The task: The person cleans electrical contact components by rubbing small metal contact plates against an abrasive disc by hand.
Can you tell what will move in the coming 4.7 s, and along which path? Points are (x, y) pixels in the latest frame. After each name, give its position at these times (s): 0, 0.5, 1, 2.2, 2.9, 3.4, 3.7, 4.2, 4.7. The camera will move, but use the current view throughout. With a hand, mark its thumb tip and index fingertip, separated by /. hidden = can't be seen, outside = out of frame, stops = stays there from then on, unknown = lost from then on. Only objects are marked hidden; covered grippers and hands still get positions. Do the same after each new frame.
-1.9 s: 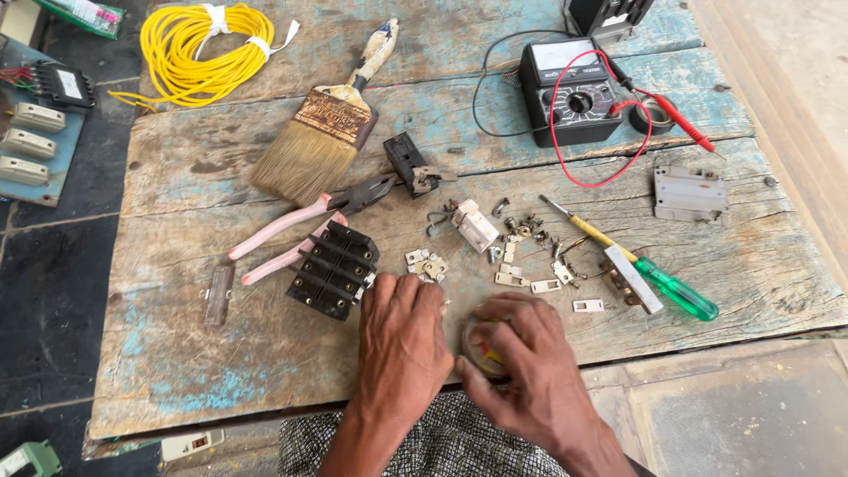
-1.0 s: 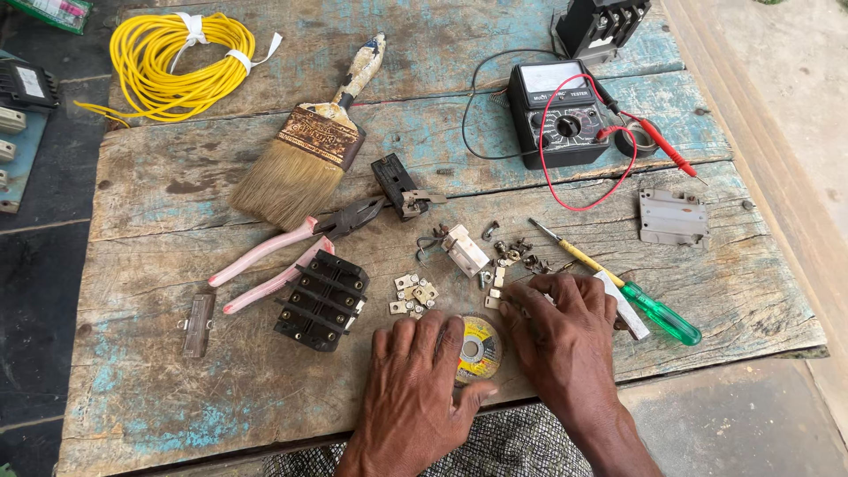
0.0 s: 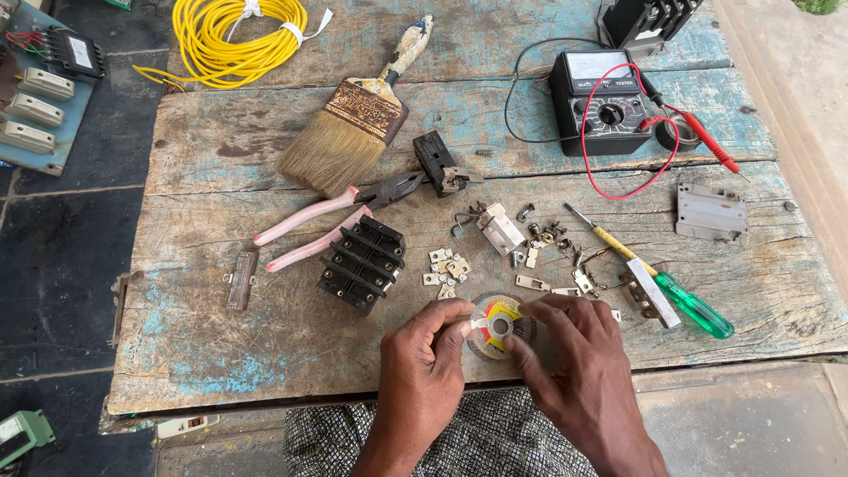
small abrasive disc with yellow label: (500, 326) (504, 330) (506, 322) (514, 341) (499, 346) (486, 367) (500, 345) (515, 322) (505, 316)
small metal contact plate: (478, 323) (468, 327) (491, 348) (464, 339) (459, 337) (458, 330) (460, 331) (467, 332) hidden
left hand: (468, 323)/(472, 307) (460, 333)/(463, 321) (482, 346)/(485, 336) (450, 351)/(451, 320) (439, 369)/(453, 339) (443, 367)/(451, 340) (442, 369)/(451, 345) (455, 345)/(455, 328) (470, 361)/(479, 358)
right hand: (512, 346)/(529, 308) (496, 367)/(517, 300) (501, 362)/(503, 338) (488, 372)/(521, 296) (475, 377)/(488, 317) (460, 402)/(467, 347) (475, 375)/(485, 323) (491, 353)/(503, 304) (502, 376)/(500, 344)

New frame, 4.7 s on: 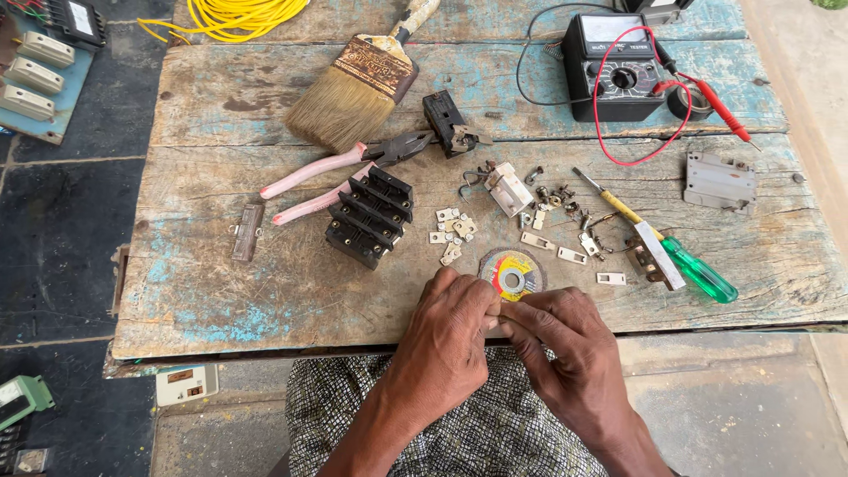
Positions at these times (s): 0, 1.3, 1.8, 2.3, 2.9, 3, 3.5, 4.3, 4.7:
small abrasive disc with yellow label: (511, 278) (497, 291) (495, 290) (496, 290) hidden hidden hidden hidden hidden
left hand: (475, 323)/(484, 319) (482, 292)/(468, 262) (491, 319)/(477, 284) (485, 314)/(478, 277) (478, 321)/(482, 241) (478, 318)/(475, 238) (482, 324)/(473, 255) (471, 322)/(463, 247) (481, 323)/(459, 248)
right hand: (506, 336)/(506, 305) (535, 297)/(542, 282) (516, 302)/(515, 280) (516, 281)/(512, 277) (496, 288)/(494, 277) (490, 287)/(484, 266) (495, 283)/(493, 264) (494, 289)/(475, 286) (482, 296)/(473, 284)

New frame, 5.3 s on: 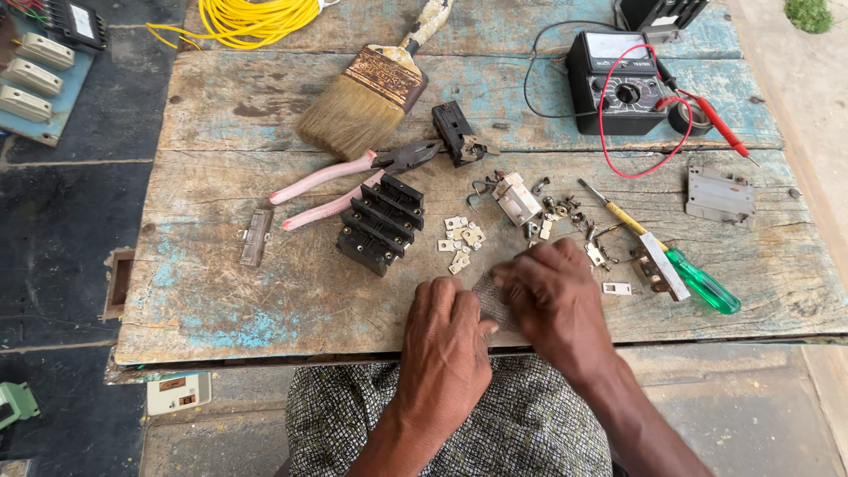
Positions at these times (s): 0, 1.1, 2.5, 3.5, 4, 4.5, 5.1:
small abrasive disc with yellow label: (498, 305) (496, 302) (498, 300) (516, 296) (544, 295) (535, 282) (531, 289)
left hand: (494, 326)/(478, 312) (496, 328)/(478, 320) (489, 319)/(479, 310) (484, 310)/(486, 295) (480, 292)/(491, 286) stops
right hand: (510, 276)/(497, 273) (507, 288)/(489, 283) (504, 287)/(506, 273) (496, 322)/(538, 266) (540, 281)/(546, 262) (533, 265)/(544, 249) (524, 263)/(539, 246)

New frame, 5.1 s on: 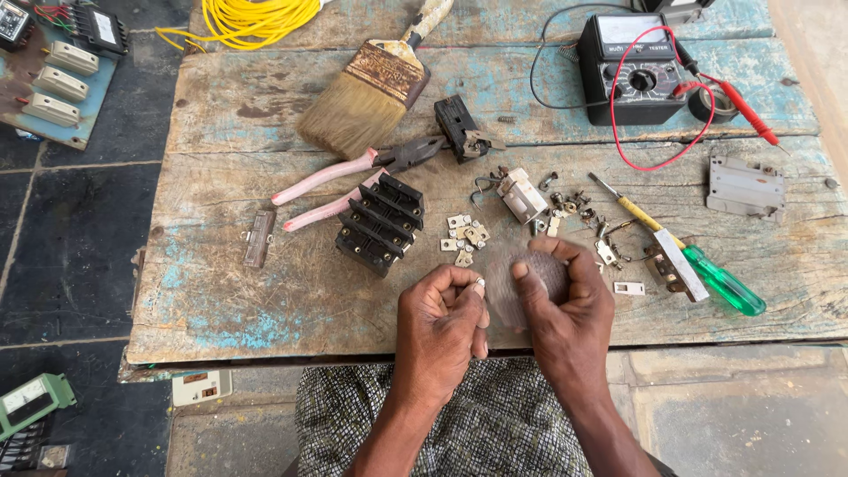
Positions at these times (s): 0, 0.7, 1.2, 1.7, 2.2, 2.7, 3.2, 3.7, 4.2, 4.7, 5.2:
small abrasive disc with yellow label: (526, 289) (512, 305) (513, 300) (521, 290) (520, 289) (518, 297) (521, 293) (520, 296) (521, 299) (520, 297) (547, 304)
right hand: (518, 262)/(534, 244) (495, 320)/(499, 298) (471, 337)/(498, 262) (484, 329)/(497, 260) (487, 320)/(495, 260) (488, 328)/(493, 270) (490, 325)/(500, 267) (489, 325)/(495, 269) (491, 330)/(496, 271) (491, 328)/(494, 266) (511, 326)/(524, 267)

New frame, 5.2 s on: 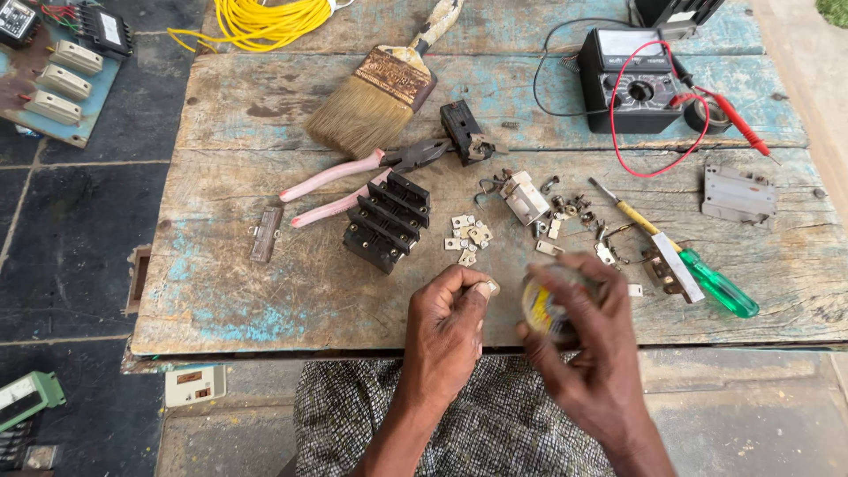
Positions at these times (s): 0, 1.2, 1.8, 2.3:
small abrasive disc with yellow label: (553, 303) (541, 309) (530, 296) (528, 297)
left hand: (488, 291)/(498, 295) (484, 292)/(478, 271) stops
right hand: (517, 324)/(530, 266) (536, 301)/(547, 253) (520, 274)/(528, 246) (513, 279)/(521, 256)

